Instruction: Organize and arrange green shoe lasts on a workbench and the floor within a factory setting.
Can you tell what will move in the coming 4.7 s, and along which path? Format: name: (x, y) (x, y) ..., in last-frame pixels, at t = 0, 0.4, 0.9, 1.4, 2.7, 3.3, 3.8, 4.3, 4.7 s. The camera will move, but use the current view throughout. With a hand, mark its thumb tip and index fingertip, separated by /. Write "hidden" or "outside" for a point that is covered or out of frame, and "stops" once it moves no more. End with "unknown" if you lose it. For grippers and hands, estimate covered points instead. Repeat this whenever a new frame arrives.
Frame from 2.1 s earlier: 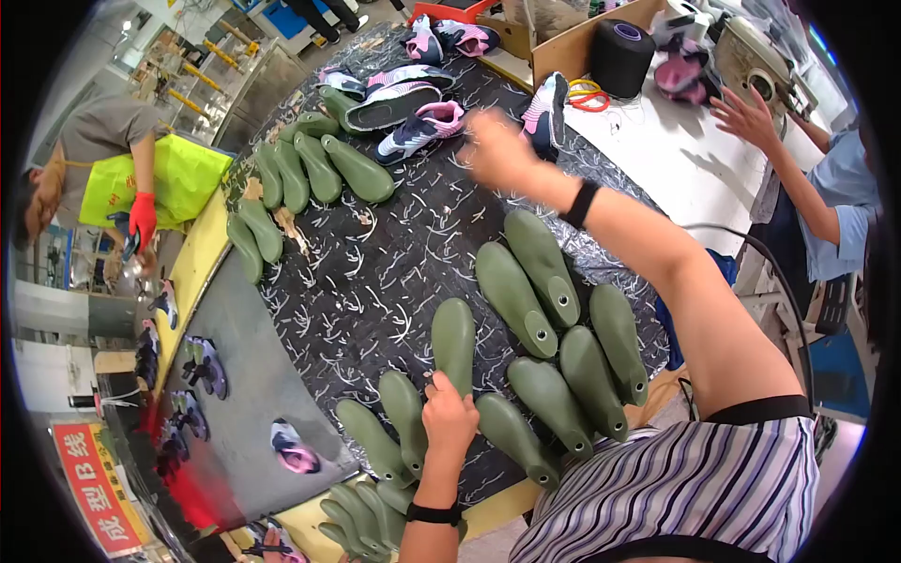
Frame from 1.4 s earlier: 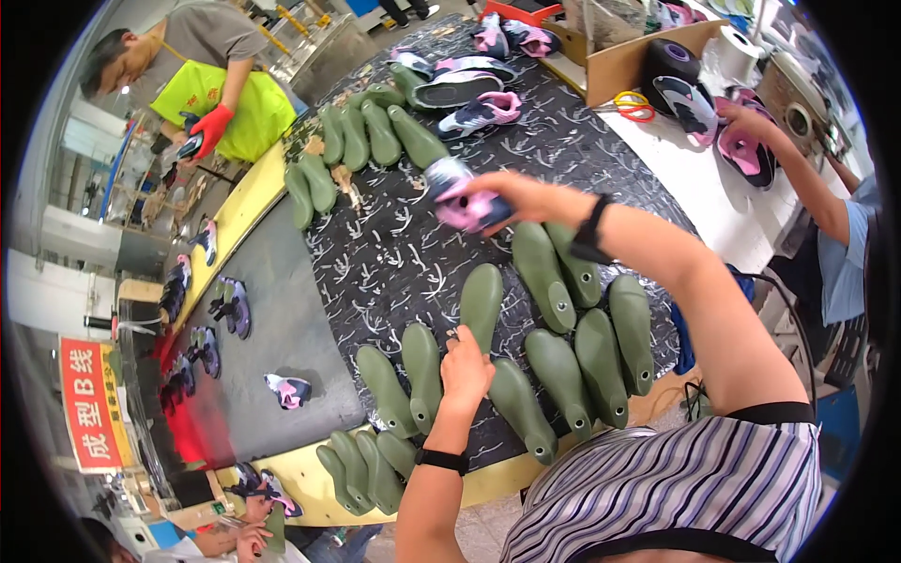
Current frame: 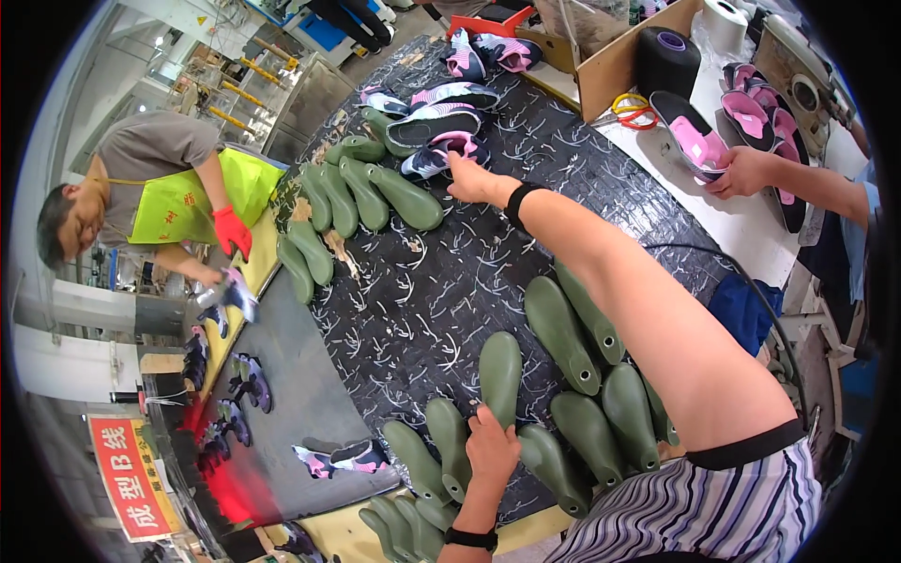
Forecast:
navy and pink sneaker: (441, 155) (444, 177) stops
green shoe last: (500, 377) (492, 376) (469, 393) (457, 399) (455, 397) (455, 399) (463, 426) (467, 440) (467, 440)
green shoe last: (591, 312) (591, 312) (585, 322) (490, 260) (350, 260) stops
green shoe last: (560, 332) (560, 332) (560, 332) (560, 332) (555, 351) (509, 349) (494, 412) stops
green shoe last: (553, 467) (553, 467) (553, 467) (553, 467) (553, 467) (553, 467) (553, 467) (542, 451) (545, 450)
green shoe last: (588, 436) (588, 436) (588, 436) (588, 436) (588, 436) (588, 436) (588, 436) (582, 435) (600, 451)
left hand: (512, 428)/(485, 409) (505, 422)/(470, 401) (490, 426)/(465, 423) (488, 427)/(461, 429) (484, 425)/(456, 423) (480, 426)/(454, 425) (480, 462)/(460, 462) (571, 472)/(555, 457) (573, 473)/(562, 456)
right hand: (453, 186)/(449, 160) (530, 242)/(535, 225) (543, 279)/(550, 260) (508, 162)/(511, 163) (516, 313)/(526, 295) (516, 305)/(507, 295) (490, 364)/(476, 346) (564, 412)/(548, 383) (577, 411)/(586, 393)

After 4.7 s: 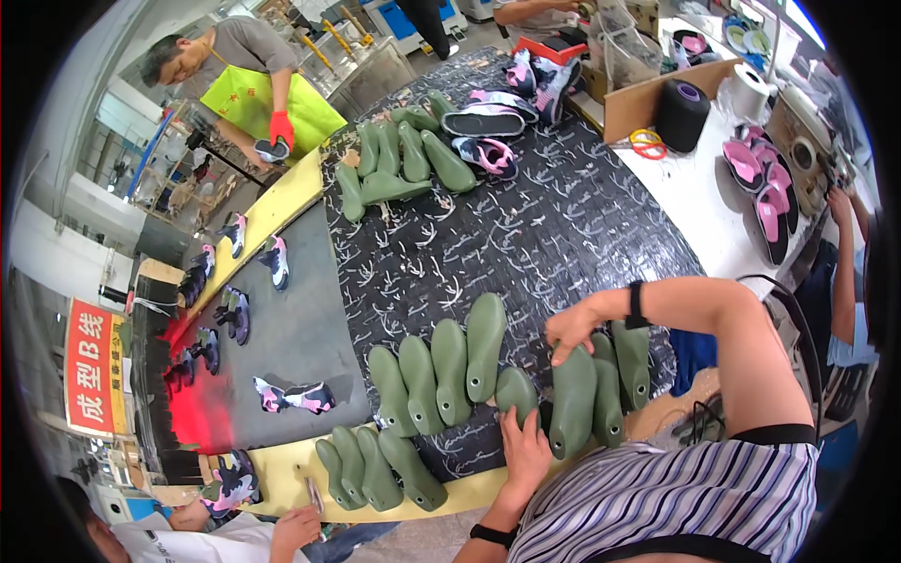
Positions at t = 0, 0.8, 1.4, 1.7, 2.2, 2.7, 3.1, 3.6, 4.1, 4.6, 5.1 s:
green shoe last: (572, 398) (383, 164) (383, 164) (383, 164) (383, 164) (383, 164) hidden hidden hidden hidden hidden
green shoe last: (607, 390) (607, 390) (591, 370) (555, 387) (560, 388) (553, 387) (545, 392) (538, 371) hidden hidden hidden
green shoe last: (632, 362) (632, 362) (628, 357) (616, 347) (459, 157) (438, 160) hidden hidden hidden hidden hidden
left hand: (540, 433)/(533, 412) (538, 438)/(531, 420) (615, 416)/(612, 383) (570, 426)/(559, 396) (578, 428)/(575, 401) (566, 425)/(563, 399) (547, 411)/(545, 382) (547, 382)/(545, 351) (622, 498)/(623, 488) (667, 495)/(663, 490) (643, 562)/(641, 561)
right hand: (556, 364)/(566, 356) (442, 215)/(450, 225) (612, 325)/(624, 311) (609, 302)/(617, 295) (494, 171)/(487, 177) (580, 354)/(572, 353) (634, 486)/(631, 484) (629, 562)/(623, 561) outside outside outside

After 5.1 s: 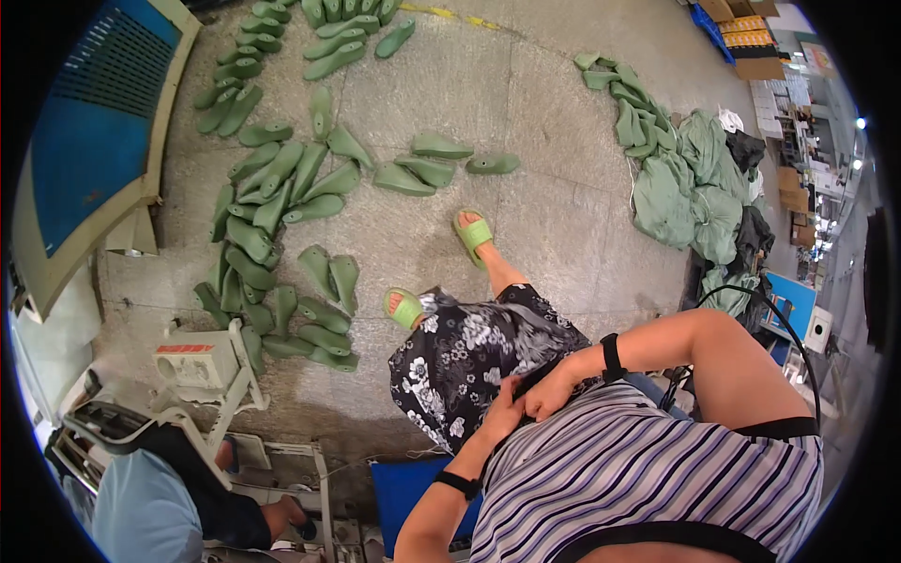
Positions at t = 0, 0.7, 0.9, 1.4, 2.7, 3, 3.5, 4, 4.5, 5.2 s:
green shoe last: (403, 180) (403, 180) (400, 175) (376, 207) (370, 218) stops
green shoe last: (493, 165) (493, 165) (500, 163) (498, 151) (381, 204) stops
green shoe last: (428, 170) (428, 170) (428, 170) (428, 170) (416, 164) (443, 184) (454, 182) (445, 162) (422, 155) (422, 155)
green shoe last: (441, 148) (441, 148) (441, 148) (441, 148) (441, 148) (441, 148) (431, 146) (406, 155) (399, 178) (399, 178)
left hand: (523, 395)/(519, 378) (417, 194)/(417, 183) (415, 182)/(419, 175) (384, 220)/(368, 213) (406, 201)/(401, 190) (403, 164)/(397, 150) (431, 157)/(428, 141) (421, 164)/(395, 152) (372, 199)/(370, 194) (348, 291)/(345, 288)
right hand: (541, 425)/(549, 417) (482, 166)/(503, 168) (489, 159)/(516, 157) (507, 158)/(518, 145) (424, 177)/(419, 155) (445, 187)/(441, 169) (457, 175)/(457, 162) (455, 175)/(454, 156) (420, 185)/(410, 167) (386, 210)/(377, 209)

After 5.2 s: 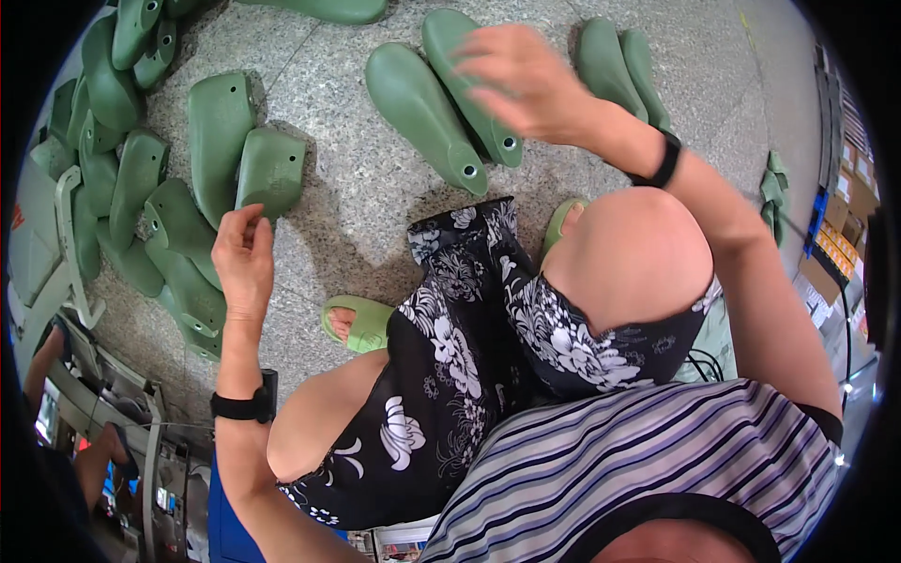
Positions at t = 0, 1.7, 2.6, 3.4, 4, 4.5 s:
green shoe last: (270, 173) (350, 64) (346, 57) (332, 46) (357, 172) (322, 201)
green shoe last: (220, 141) (220, 141) (220, 141) (220, 141) (220, 141) (197, 66)
green shoe last: hidden (163, 254) (169, 271) (169, 271) (169, 271) (172, 251)
green shoe last: hidden outside outside (159, 105) (351, 156) (310, 196)
left hand: (263, 221)/(260, 210) (197, 217)/(154, 211) (139, 59)/(111, 57) (163, 162)/(161, 123) (408, 226)/(390, 197) (221, 260)/(186, 259)
right hand: (480, 94)/(464, 72) (447, 91)/(445, 47) (443, 103)/(447, 47) (407, 92)/(425, 53) (366, 118)/(358, 78) (250, 57)/(183, 64)

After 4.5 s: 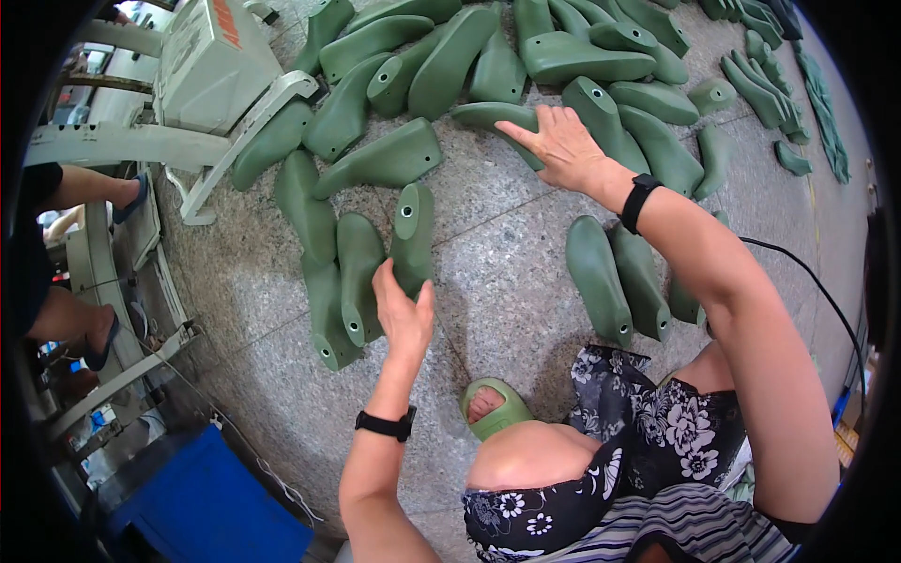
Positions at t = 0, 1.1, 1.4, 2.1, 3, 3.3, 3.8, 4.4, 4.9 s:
green shoe last: (510, 127) (525, 149) (525, 147) (538, 151) (527, 144) (528, 139) stops
green shoe last: (412, 239) (477, 267) stops
green shoe last: (342, 111) (342, 111) (353, 97) (372, 92) (495, 174) stops
green shoe last: (360, 276) (360, 276) (360, 276) (360, 276) (358, 264) (365, 307) (374, 320) stops
green shoe last: (272, 142) (272, 142) (272, 142) (272, 142) (272, 142) (272, 142) (285, 135) (284, 187) (283, 183)
left hand: (428, 279)/(396, 254) (293, 213)/(272, 211) (351, 127)/(313, 104) (413, 124)/(373, 124) (377, 308)/(346, 305) (377, 347)/(348, 343) (274, 167)/(248, 166) (277, 226)/(263, 224) (494, 40)/(456, 11)
right hand: (550, 156)/(509, 117) (546, 195)/(526, 144) (545, 197)/(526, 146) (545, 182)/(531, 139) (506, 219)/(512, 171) (509, 228)/(495, 178) (518, 223)/(507, 178) (514, 224)/(503, 176) (508, 223)/(503, 178)

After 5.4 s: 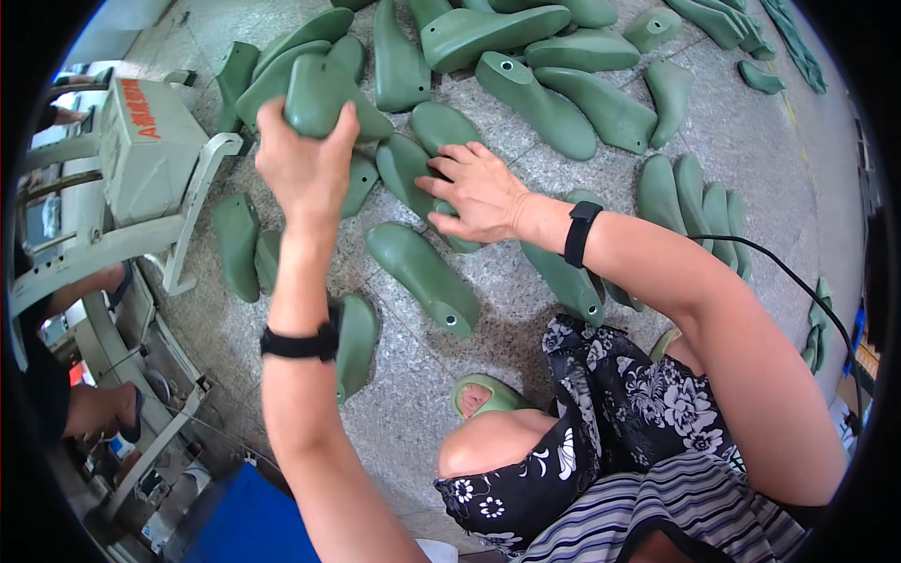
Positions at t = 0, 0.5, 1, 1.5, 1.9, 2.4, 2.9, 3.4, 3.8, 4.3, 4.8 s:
green shoe last: (449, 138) (454, 146) (466, 142) (466, 142) (466, 142) (450, 147) (515, 174) (762, 325) hidden hidden hidden
green shoe last: (422, 276) (422, 276) (422, 276) (419, 283) (423, 284) (422, 287) (439, 302) outside outside hidden hidden
green shoe last: (418, 184) (418, 184) (418, 184) (418, 184) (418, 184) (423, 191) (491, 228) (750, 428) hidden hidden hidden
green shoe last: (329, 101) (383, 254) (375, 268) (391, 314) (388, 303) (385, 307) (400, 318) outside outside hidden hidden
left hand: (350, 106)/(292, 102) (411, 286)/(359, 269) (381, 314)/(371, 302) (438, 347)/(404, 339) (465, 323)/(430, 331) (455, 325)/(423, 331) (458, 343)/(434, 359) outside outside unknown
right hand: (438, 215)/(426, 181) (453, 230)/(441, 188) (448, 235)/(428, 197) (446, 325)/(434, 285) (460, 230)/(481, 171) (470, 229)/(482, 199) (544, 254)/(561, 216) (796, 426)/(806, 351) unknown

